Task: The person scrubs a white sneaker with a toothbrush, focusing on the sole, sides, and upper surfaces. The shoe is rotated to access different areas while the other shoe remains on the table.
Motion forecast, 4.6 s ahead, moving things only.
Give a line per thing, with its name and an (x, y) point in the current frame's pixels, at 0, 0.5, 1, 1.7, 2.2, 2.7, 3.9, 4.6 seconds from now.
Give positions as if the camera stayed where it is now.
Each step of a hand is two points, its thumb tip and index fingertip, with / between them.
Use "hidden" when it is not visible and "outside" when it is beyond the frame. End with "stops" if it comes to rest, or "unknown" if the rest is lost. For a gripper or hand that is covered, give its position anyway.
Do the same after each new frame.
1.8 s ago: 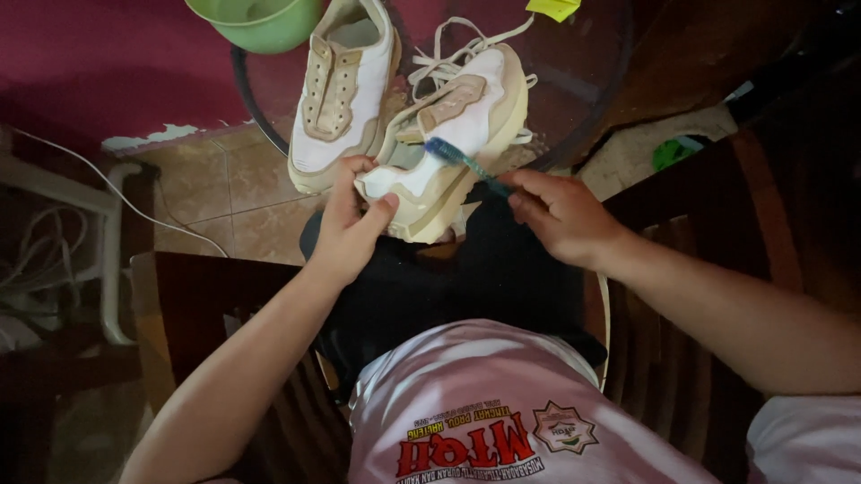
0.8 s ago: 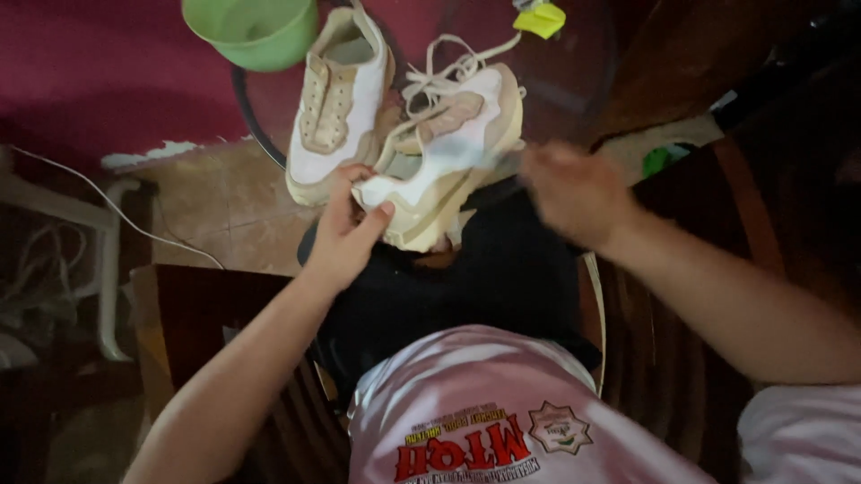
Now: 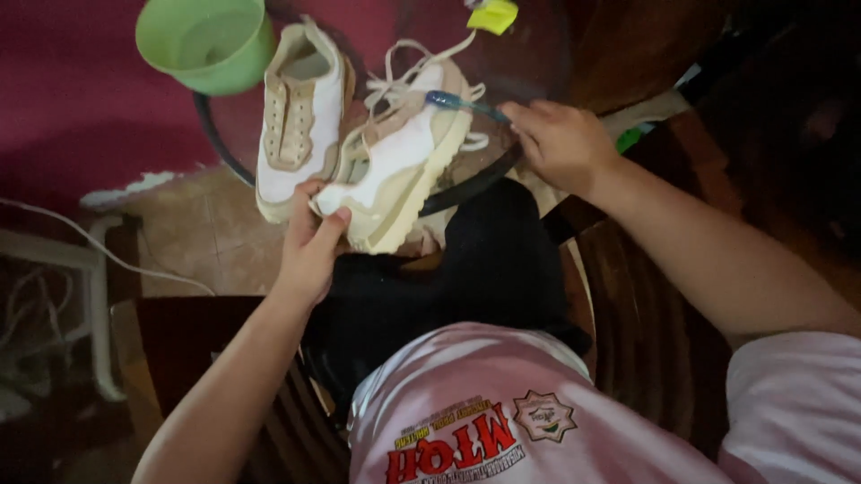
white and beige sneaker: (400, 155) (387, 153) (392, 160) (386, 152) (387, 152) (405, 164) (406, 172) (405, 175)
blue toothbrush: (474, 109) (466, 129) (475, 124) (485, 83) (500, 85) (460, 155) (450, 164) (479, 135)
left hand: (342, 209)/(329, 193) (334, 204)/(324, 188) (341, 206)/(330, 188) (345, 206)/(320, 190) (346, 206)/(320, 189) (379, 226)/(343, 197) (374, 221)/(345, 184) (380, 228)/(354, 183)
right hand: (516, 130)/(500, 112) (512, 149)/(489, 126) (513, 143)/(485, 139) (531, 116)/(516, 98) (542, 121)/(529, 100) (515, 156)/(490, 144) (509, 159)/(480, 147) (534, 136)/(510, 127)

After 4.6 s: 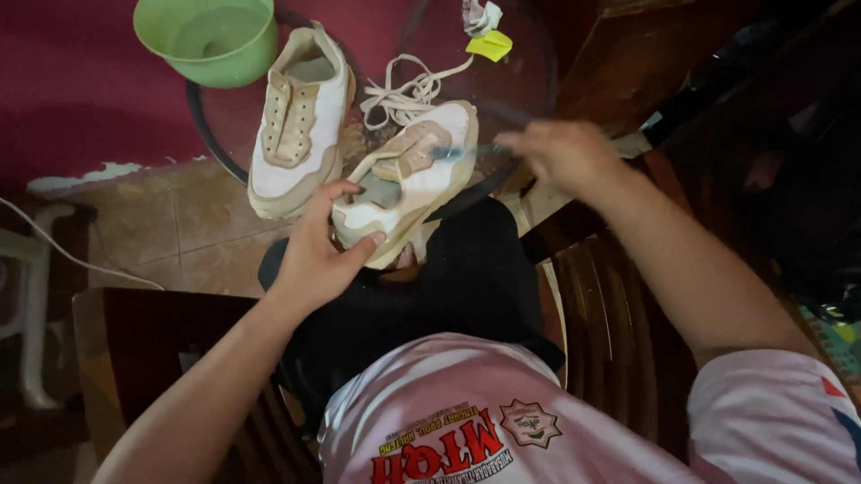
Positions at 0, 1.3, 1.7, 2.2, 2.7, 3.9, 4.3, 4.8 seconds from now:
white and beige sneaker: (408, 180) (402, 183) (394, 171) (384, 167) (389, 171) (383, 175) (382, 177) (389, 185)
blue toothbrush: (475, 151) (495, 120) (406, 233) (430, 191) (446, 177) (510, 124) (498, 134) (500, 125)
left hand: (379, 229)/(357, 183) (374, 228)/(341, 171) (344, 209)/(321, 176) (328, 203)/(308, 169) (333, 212)/(313, 176) (327, 214)/(313, 177) (317, 210)/(302, 172) (344, 216)/(312, 194)
right hand: (526, 156)/(504, 146) (533, 146)/(522, 128) (465, 230)/(437, 216) (480, 191)/(456, 180) (489, 166)/(465, 160) (550, 119)/(530, 110) (533, 134)/(515, 125) (528, 132)/(517, 121)

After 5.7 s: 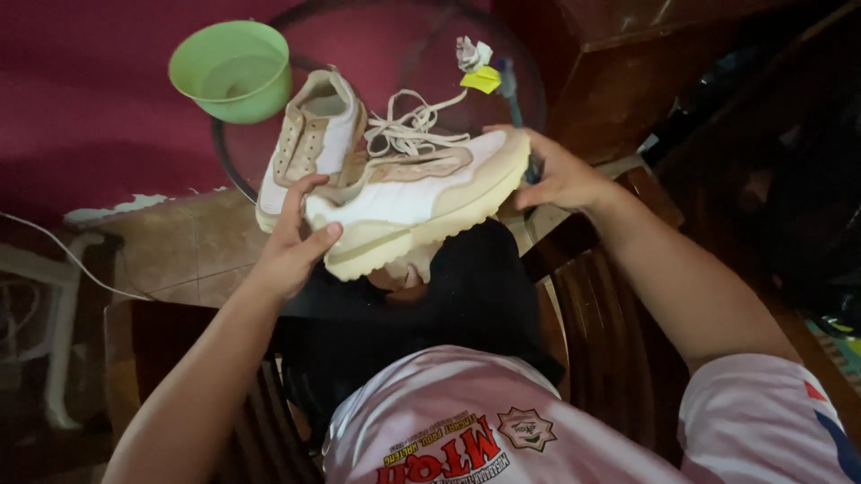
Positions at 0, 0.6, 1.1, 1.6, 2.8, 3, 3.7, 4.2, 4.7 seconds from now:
white and beige sneaker: (417, 199) (459, 155) (413, 170) (399, 187) (391, 191) (388, 193) (384, 185) stops
blue toothbrush: (518, 118) (555, 125) (468, 186) (476, 224) (433, 210) (422, 219) (446, 197) (434, 193) (439, 191)
left hand: (333, 220)/(312, 178) (479, 214)/(447, 126) (439, 232)/(428, 184) (409, 260)/(408, 217) (364, 277)/(373, 243) (393, 269)/(362, 236) (399, 269)/(357, 228) (338, 246)/(331, 222) (341, 250)/(326, 220)
right hand: (508, 215)/(485, 130) (475, 193)/(509, 125) (517, 181)/(493, 170) (520, 211)/(504, 201) (470, 209)/(458, 197) (457, 225)/(455, 218) (483, 203)/(479, 194) (473, 199)/(458, 182) (469, 195)/(474, 193)

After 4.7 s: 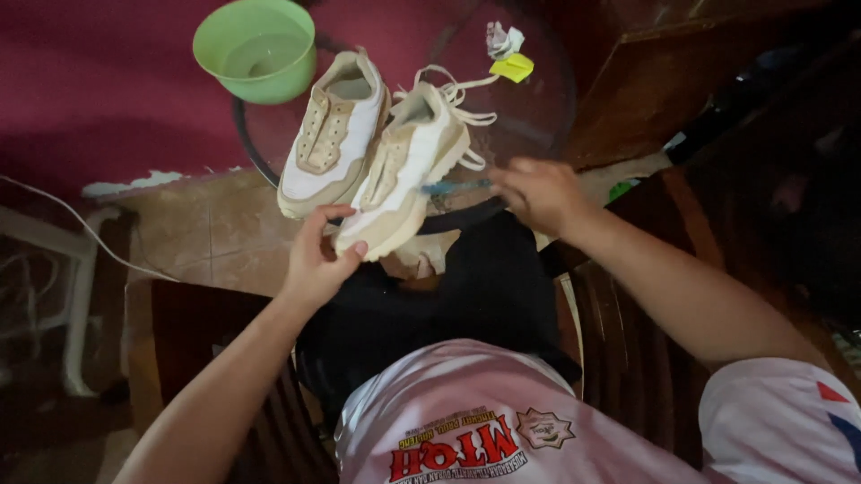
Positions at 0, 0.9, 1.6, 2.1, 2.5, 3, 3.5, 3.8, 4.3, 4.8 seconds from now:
white and beige sneaker: (406, 173) (409, 174) (413, 192) (412, 185) (424, 194) (423, 194) (425, 192) (426, 195) (434, 184) (423, 170)
blue toothbrush: (463, 186) (485, 158) (468, 198) (500, 157) (474, 185) (469, 178) (445, 217) (481, 167) (464, 171) (489, 162)
left hand: (361, 242)/(347, 210) (368, 243)/(348, 207) (340, 227)/(354, 204) (359, 238)/(361, 206) (397, 265)/(379, 221) (407, 275)/(383, 222) (423, 270)/(382, 218) (420, 269)/(382, 212) (414, 272)/(392, 190) (411, 233)/(377, 177)
right hand: (494, 191)/(499, 188) (497, 188)/(502, 184) (500, 193)/(492, 181) (530, 165)/(520, 157) (513, 205)/(509, 195) (503, 190)/(499, 171) (496, 212)/(490, 204) (519, 179)/(509, 168) (501, 159)/(488, 158) (514, 179)/(512, 166)

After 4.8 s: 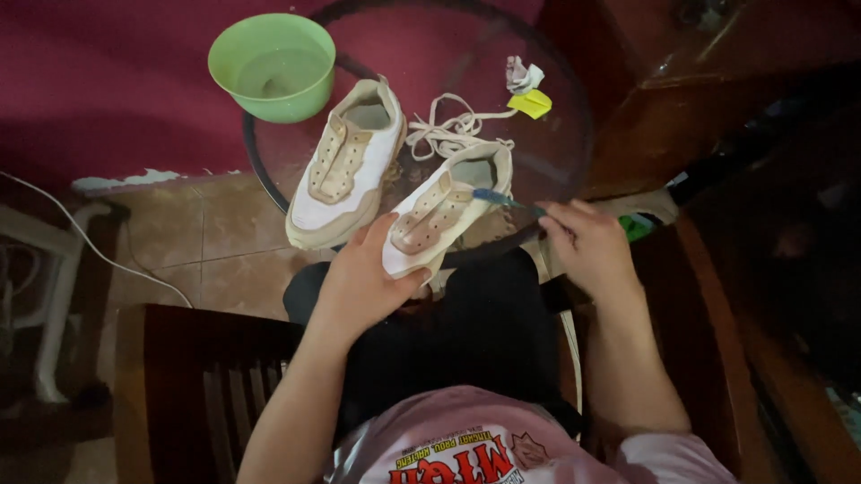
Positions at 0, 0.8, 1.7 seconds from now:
blue toothbrush: (513, 203) (489, 224) (542, 199)
left hand: (429, 272)/(399, 212) (420, 261)/(382, 222) (418, 261)/(386, 230)
right hand: (537, 222)/(536, 209) (509, 237)/(504, 239) (555, 216)/(555, 211)

